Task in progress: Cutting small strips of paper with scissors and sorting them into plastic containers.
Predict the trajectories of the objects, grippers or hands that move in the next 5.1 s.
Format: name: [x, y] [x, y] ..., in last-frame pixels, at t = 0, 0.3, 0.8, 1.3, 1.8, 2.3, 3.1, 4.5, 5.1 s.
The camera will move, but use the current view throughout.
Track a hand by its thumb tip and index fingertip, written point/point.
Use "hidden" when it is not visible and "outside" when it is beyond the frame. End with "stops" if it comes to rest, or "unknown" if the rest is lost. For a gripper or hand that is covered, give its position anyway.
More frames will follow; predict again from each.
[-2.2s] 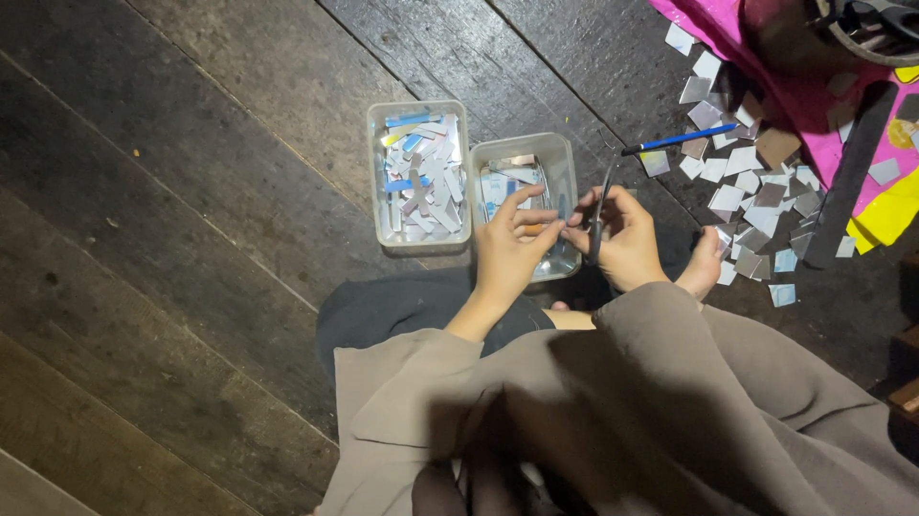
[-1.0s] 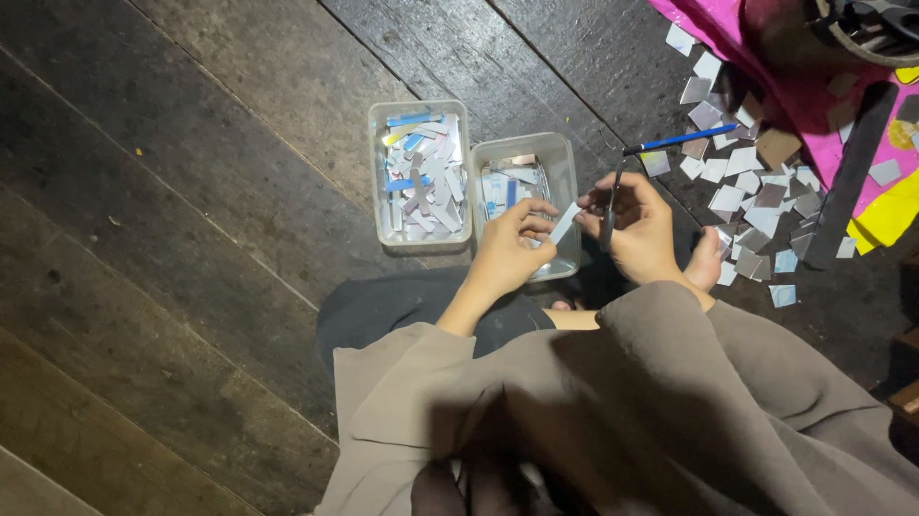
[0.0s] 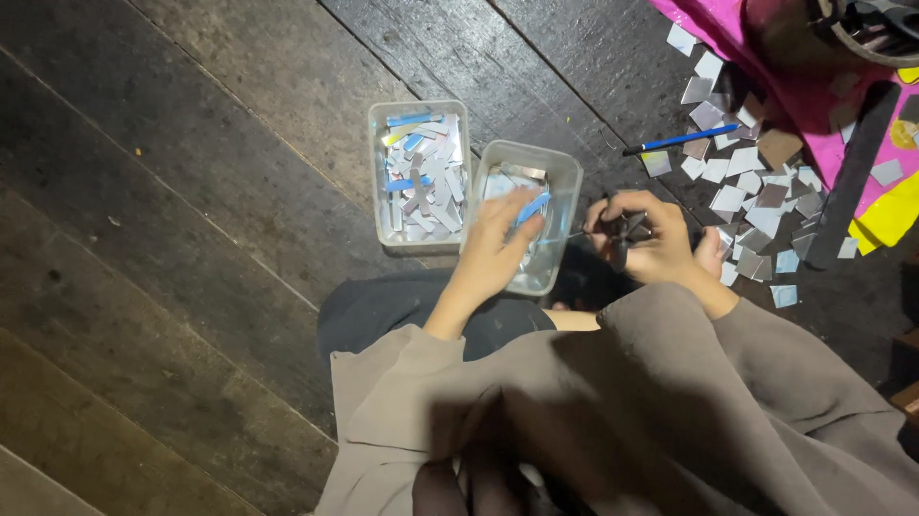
black-handled scissors: [619, 235] [620, 227] [588, 203] [584, 242] [582, 243] [584, 252] [578, 262] [584, 242] [584, 243]
shiny blue paper strip: [553, 239] [568, 244] [551, 236] [548, 240] [549, 240] [544, 224] [519, 240] [551, 237] [549, 237]
left hand: [541, 223]/[537, 193] [562, 250]/[567, 233] [553, 233]/[548, 217] [551, 231]/[547, 212] [551, 234]/[548, 216] [546, 228]/[547, 212] [542, 250]/[540, 236] [554, 240]/[549, 212] [553, 241]/[549, 213]
right hand: [583, 235]/[606, 220] [584, 224]/[602, 202] [567, 215]/[588, 182] [569, 275]/[568, 250] [567, 275]/[565, 250] [564, 277]/[567, 260] [572, 289]/[566, 274] [570, 266]/[569, 248] [571, 267]/[569, 251]

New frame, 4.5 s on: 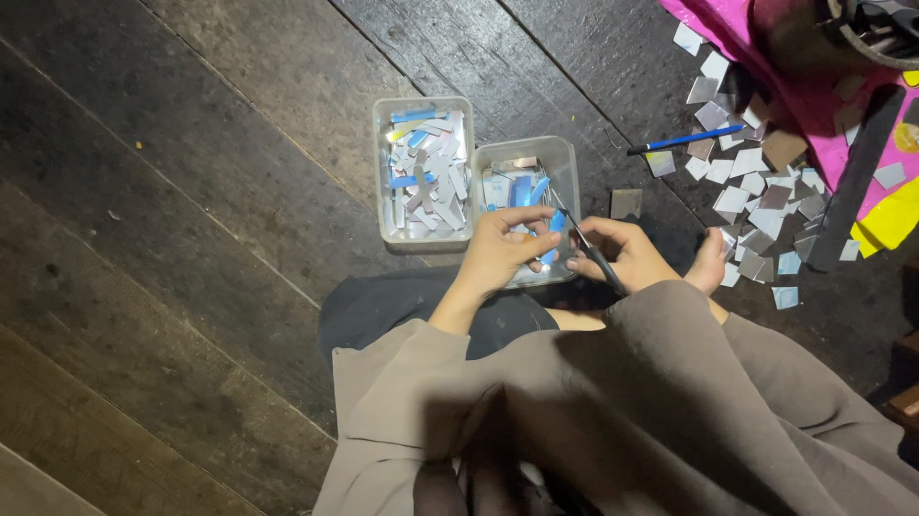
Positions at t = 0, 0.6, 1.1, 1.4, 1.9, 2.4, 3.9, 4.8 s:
shiny blue paper strip: [553, 238] [551, 238] [528, 237] [528, 236] [494, 220] [419, 176] stops
shiny blue paper strip: hidden hidden hidden hidden hidden hidden [552, 239] [525, 232]
left hand: [557, 241]/[552, 213] [556, 242]/[552, 213] [541, 243]/[542, 231] [539, 242]/[543, 231] [517, 224]/[523, 211] [525, 219]/[534, 180] [559, 232]/[551, 219] [545, 240]/[542, 230]
right hand: [572, 268]/[571, 250] [573, 268]/[571, 252] [572, 287]/[567, 272] [572, 286]/[567, 270] [564, 280]/[562, 263] [572, 262]/[574, 242] [569, 267]/[572, 250] [570, 283]/[567, 268]

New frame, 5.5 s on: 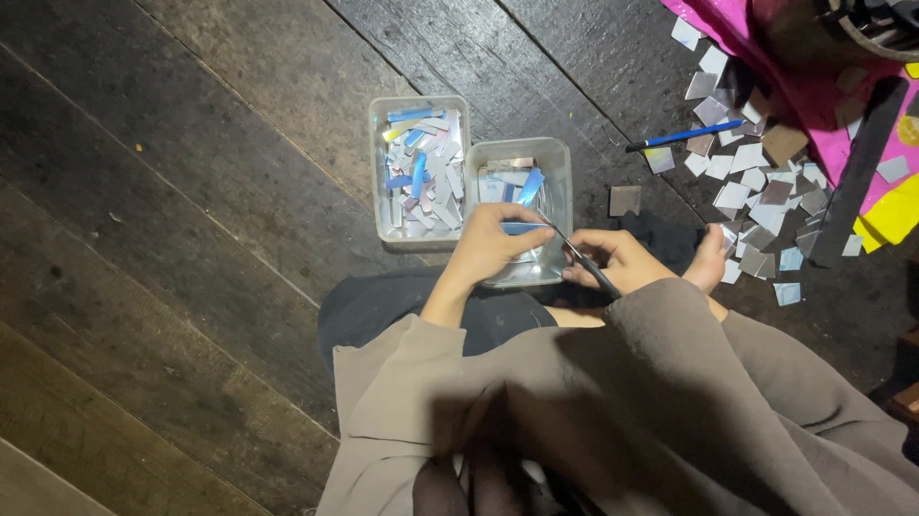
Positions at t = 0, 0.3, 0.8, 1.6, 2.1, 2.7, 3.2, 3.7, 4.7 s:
black-handled scissors: [580, 258] [580, 263] [587, 242] [588, 238] [588, 239] [577, 253] [577, 254] [584, 235] [581, 244]
shiny blue paper strip: [526, 228] [515, 180] [544, 209] [553, 225] [551, 226] [527, 233] [526, 232] [416, 159] [412, 176]
shiny blue paper strip: hidden hidden hidden hidden hidden hidden [506, 198] [506, 198] [536, 201]
left hand: [546, 237]/[540, 226] [526, 197]/[520, 199] [542, 221]/[539, 205] [554, 237]/[551, 203] [550, 239]/[551, 208] [523, 240]/[542, 227] [521, 240]/[540, 227] [446, 180]/[412, 144] [542, 205]/[531, 191]
right hand: [564, 277]/[562, 265] [567, 278]/[565, 264] [571, 261]/[570, 243] [573, 258]/[574, 242] [572, 258]/[574, 245] [571, 278]/[567, 266] [569, 281]/[564, 265] [571, 259]/[572, 239] [564, 264]/[567, 243]

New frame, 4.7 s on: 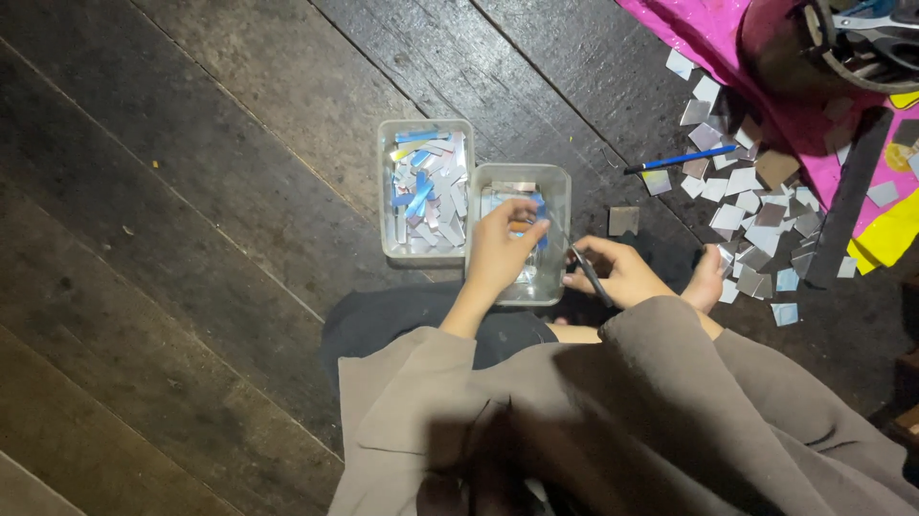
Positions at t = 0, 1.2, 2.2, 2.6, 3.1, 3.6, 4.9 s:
shiny blue paper strip: [540, 222] [538, 241] [526, 223] [532, 239] [550, 252] [542, 240] [457, 183]
left hand: [546, 226]/[535, 212] [544, 248]/[544, 239] [531, 228]/[521, 219] [532, 230]/[525, 216] [555, 252]/[548, 232] [546, 250]/[544, 237] [510, 222]/[513, 195]
right hand: [566, 283]/[569, 263] [571, 292]/[570, 279] [568, 301]/[566, 287] [570, 285]/[569, 270] [570, 282]/[570, 266] [569, 290]/[570, 278] [566, 283]/[569, 265]

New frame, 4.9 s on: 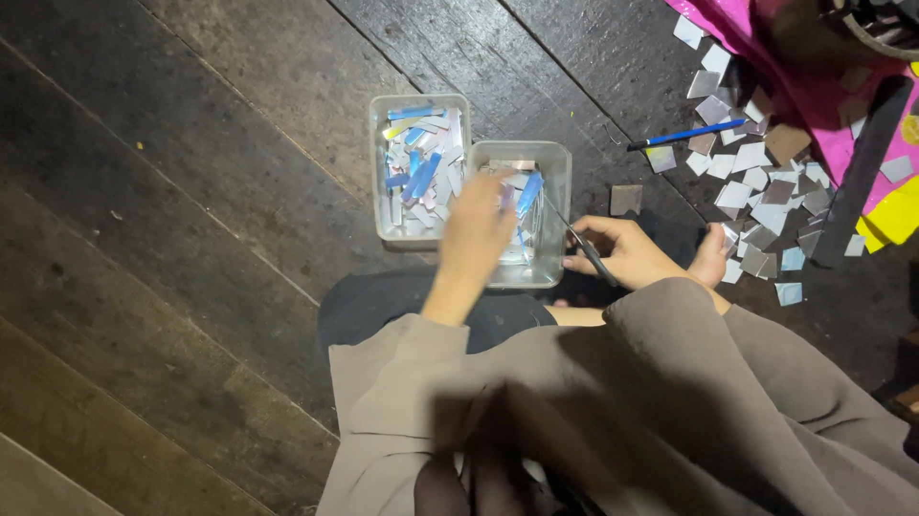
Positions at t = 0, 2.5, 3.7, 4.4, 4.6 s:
black-handled scissors: [583, 244] hidden [555, 254] [555, 246] [558, 246]
shiny blue paper strip: [507, 198] [515, 191] [522, 247] [519, 239] [521, 236]
left hand: [507, 204]/[510, 174] [523, 202]/[513, 191] [523, 237]/[520, 227] [519, 228]/[516, 217] [527, 231]/[523, 218]
right hand: [566, 266]/[570, 247] [911, 300]/[880, 262] [541, 277]/[540, 258] [541, 264]/[540, 249] [546, 267]/[544, 252]

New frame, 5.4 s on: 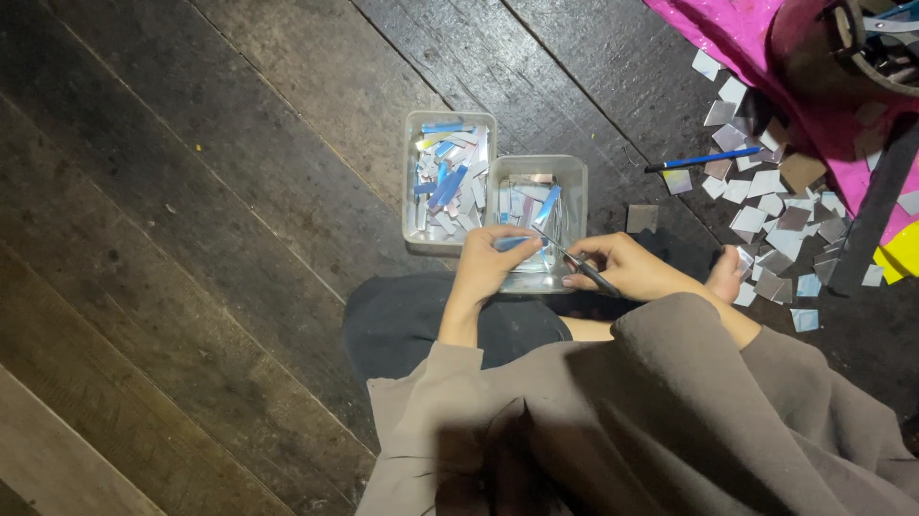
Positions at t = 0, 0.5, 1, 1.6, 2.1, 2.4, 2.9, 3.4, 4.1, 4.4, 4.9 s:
black-handled scissors: [577, 262] [588, 250] [582, 255] [582, 257] [590, 270] [590, 272] [590, 275] [597, 242] [598, 245] [600, 241] [598, 252]
shiny blue paper strip: [521, 242] [524, 227] [548, 252] [546, 252] [533, 252] [533, 254] [535, 254] [447, 184] stops
shiny blue paper strip: [547, 205] [547, 205] [547, 205] [547, 205] [547, 205] [547, 205] [547, 205] [547, 205] [547, 205] [567, 196] [568, 240]
left hand: [542, 243]/[535, 234] [527, 226]/[517, 211] [552, 244]/[543, 228] [552, 249]/[544, 233] [547, 256]/[545, 249] [544, 263]/[544, 254] [542, 262]/[542, 253] [538, 226]/[537, 202] [553, 220]/[539, 219] [552, 213]/[551, 197] [566, 243]/[559, 229]
right hand: [570, 285]/[569, 275] [576, 270]/[579, 257] [566, 276]/[567, 261] [569, 276]/[571, 264] [579, 288]/[576, 279] [581, 293]/[575, 281] [579, 290]/[573, 284] [582, 257]/[584, 243] [583, 256]/[586, 241] [585, 257]/[591, 239] [580, 275]/[579, 256]

